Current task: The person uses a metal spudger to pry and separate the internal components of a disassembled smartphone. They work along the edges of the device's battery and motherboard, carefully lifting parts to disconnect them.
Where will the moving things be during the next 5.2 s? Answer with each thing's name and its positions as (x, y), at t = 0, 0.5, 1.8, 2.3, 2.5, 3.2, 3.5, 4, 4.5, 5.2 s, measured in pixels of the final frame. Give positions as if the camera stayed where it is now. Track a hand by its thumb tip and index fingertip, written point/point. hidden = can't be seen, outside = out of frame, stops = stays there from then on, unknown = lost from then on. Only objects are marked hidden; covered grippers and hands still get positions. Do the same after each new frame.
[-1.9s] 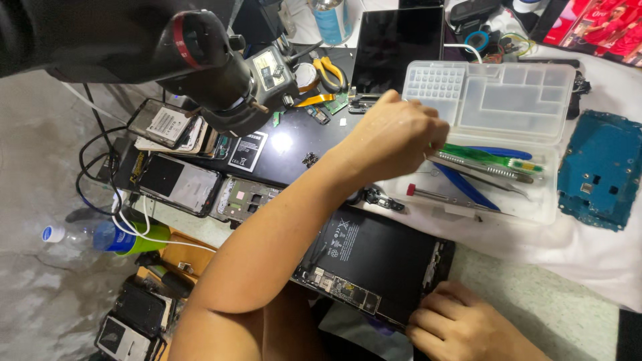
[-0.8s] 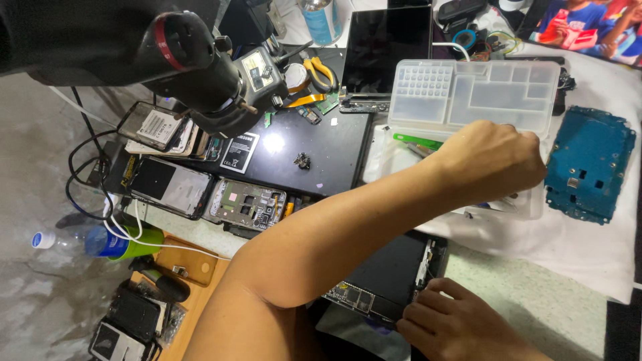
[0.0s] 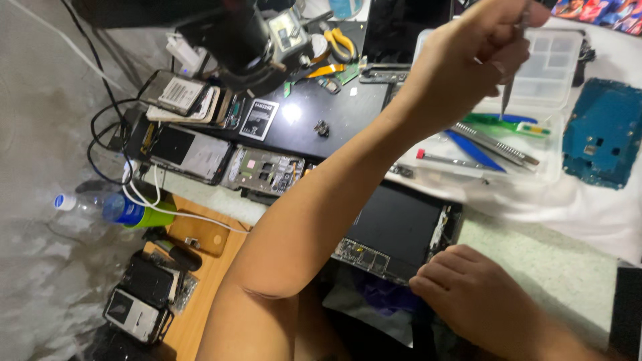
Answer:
metal spudger: (513, 70) (344, 228) (372, 252) (373, 272) (377, 293) (376, 298) (376, 293) (372, 287) (356, 247) (361, 249)
left hand: (536, 46)/(544, 14) (348, 228)/(327, 208) (372, 256)/(354, 236) (384, 275)/(375, 264) (391, 297)/(381, 292) (391, 294)/(374, 295) (395, 282)/(373, 292) (386, 287)/(370, 288) (376, 249)/(357, 237) (380, 253)/(362, 240)
right hand: (428, 302)/(419, 289) (440, 301)/(428, 277) (430, 308)/(418, 276) (437, 314)/(417, 279) (433, 312)/(416, 279) (437, 313)/(416, 275) (441, 306)/(418, 277) (434, 305)/(416, 278) (432, 307)/(417, 278) (436, 311)/(417, 279)

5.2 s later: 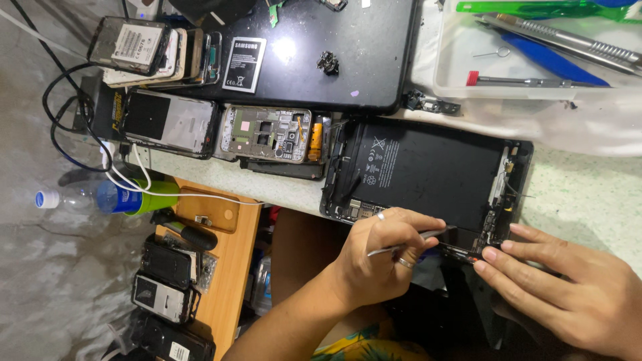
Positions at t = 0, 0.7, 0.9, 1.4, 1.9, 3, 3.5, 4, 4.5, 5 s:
metal spudger: (411, 241) (431, 184) (424, 189) (481, 163) (500, 164) (512, 171) (505, 178) (463, 211) (418, 246) (421, 248)
left hand: (435, 240)/(414, 233) (441, 204)/(428, 177) (442, 196)/(427, 176) (496, 177)/(484, 153) (513, 187)/(509, 159) (529, 181)/(519, 175) (532, 174)/(517, 167) (463, 193)/(461, 169) (424, 249)/(420, 238) (425, 251)/(419, 240)
right hand: (510, 295)/(483, 260) (518, 284)/(486, 256) (517, 287)/(488, 258) (529, 286)/(495, 257) (540, 292)/(501, 260) (535, 286)/(494, 260) (521, 281)/(499, 264) (541, 282)/(516, 256) (552, 245)/(545, 233) (564, 209)/(588, 197)

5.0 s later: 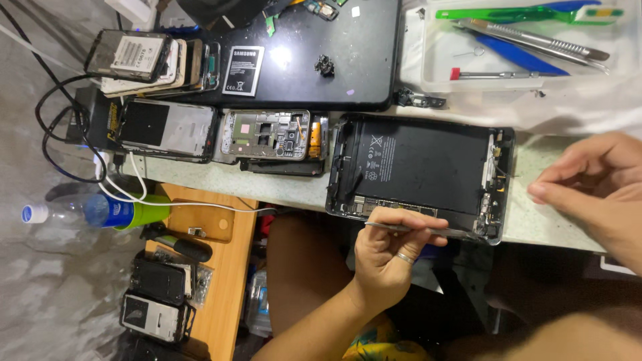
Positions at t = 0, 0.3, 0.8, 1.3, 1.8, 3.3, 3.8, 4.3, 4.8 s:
metal spudger: (419, 230) (419, 229) (419, 231) (429, 233) (424, 238) (447, 251) (457, 259) (410, 234) (448, 257)
left hand: (424, 232)/(418, 222) (427, 232)/(419, 220) (427, 232)/(419, 222) (435, 235)/(426, 225) (433, 246)/(425, 236) (454, 253)/(441, 253) (459, 276)/(444, 282) (414, 243)/(407, 225) (464, 258)/(458, 251)
right hand: (539, 189)/(557, 176) (527, 206)/(506, 188) (505, 215)/(497, 200) (478, 134)/(476, 125) (512, 182)/(498, 170) (489, 240)/(472, 218) (489, 236)/(470, 215) (520, 199)/(495, 174) (498, 216)/(485, 193)

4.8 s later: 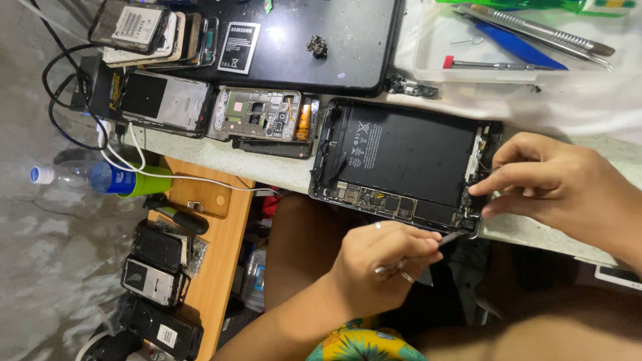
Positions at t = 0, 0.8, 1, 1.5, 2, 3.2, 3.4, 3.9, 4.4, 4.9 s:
metal spudger: (419, 253) (446, 258) (445, 259) (406, 245) (410, 223) hidden hidden hidden (378, 211) (380, 186)
opened black tablet: (406, 167) (406, 167) (406, 167) (406, 167) (406, 167) (444, 105) (450, 91) (458, 88) (413, 198) (406, 162)
left hand: (436, 254)/(429, 248) (442, 279)/(427, 287) (445, 276)/(425, 289) (422, 245)/(412, 240) (429, 226)/(403, 225) (425, 71)/(436, 48) (454, 30)/(450, 17) (470, 18)/(462, 8) (392, 240)/(403, 233) (391, 215)/(400, 206)
right hand: (487, 214)/(475, 190) (492, 209)/(476, 188) (492, 204)/(472, 185) (492, 209)/(475, 186) (491, 208)/(476, 184) (539, 118)/(552, 115) (557, 91)/(567, 64) (568, 85)/(582, 57) (530, 247)/(507, 227) (531, 204)/(512, 184)

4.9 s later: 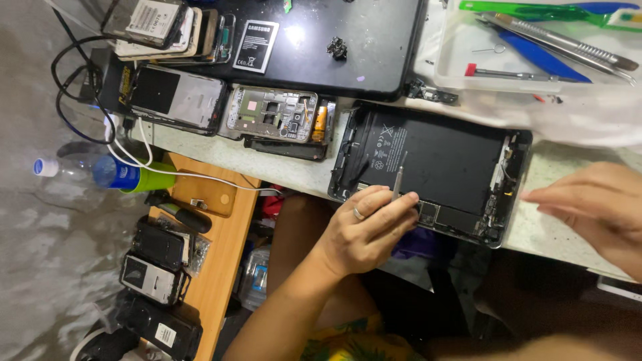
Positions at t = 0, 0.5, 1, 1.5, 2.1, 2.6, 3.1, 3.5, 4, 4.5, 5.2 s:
metal spudger: (396, 193) (416, 240) (424, 251) (437, 264) (427, 253) (443, 255) (451, 257) (452, 248) (464, 262) stops
left hand: (406, 223)/(416, 213) (423, 254)/(434, 240) (424, 257)/(430, 250) (435, 277)/(447, 266) (430, 258)/(434, 249) (442, 264)/(453, 253) (448, 270)/(455, 263) (454, 256)/(448, 256) (457, 285)/(446, 292) (469, 288)/(466, 283) (457, 282)/(449, 287)
right hand: (542, 217)/(525, 196) (496, 244)/(475, 223) (495, 230)/(492, 218) (496, 223)/(492, 213) (507, 223)/(503, 213) (507, 220)/(502, 210) (514, 245)/(506, 213) (497, 236)/(499, 212) (496, 235)/(495, 210) (499, 233)/(498, 209) (494, 236)/(495, 209)

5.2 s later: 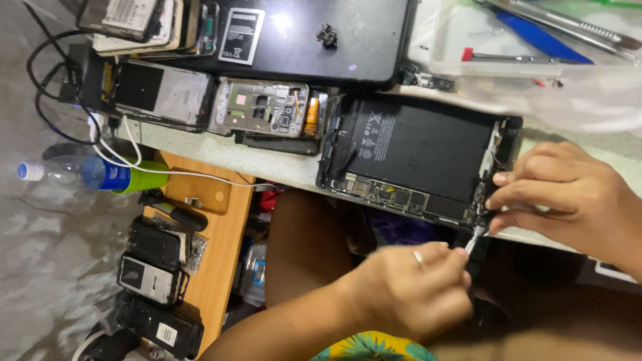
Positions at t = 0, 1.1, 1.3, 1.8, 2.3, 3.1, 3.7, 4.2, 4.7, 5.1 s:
metal spudger: (465, 254) (434, 236) (436, 242) (395, 190) (402, 205) (413, 229) hidden hidden hidden hidden
left hand: (456, 279)/(448, 284) (427, 255)/(431, 246) (426, 270)/(421, 265) (432, 233)/(455, 197) (437, 223)/(440, 212) (426, 215)/(435, 205) (403, 226)/(426, 214) (392, 191)/(396, 186) (387, 164)/(379, 159) (428, 38)/(424, 37)
right hand: (494, 227)/(495, 200) (492, 232)/(495, 200) (494, 232)/(497, 200) (494, 233)/(496, 201) (495, 230)/(497, 198) (494, 233)/(496, 201) (497, 234)/(499, 205) (508, 241)/(498, 207) (476, 204)/(473, 184) (474, 196)/(465, 192)

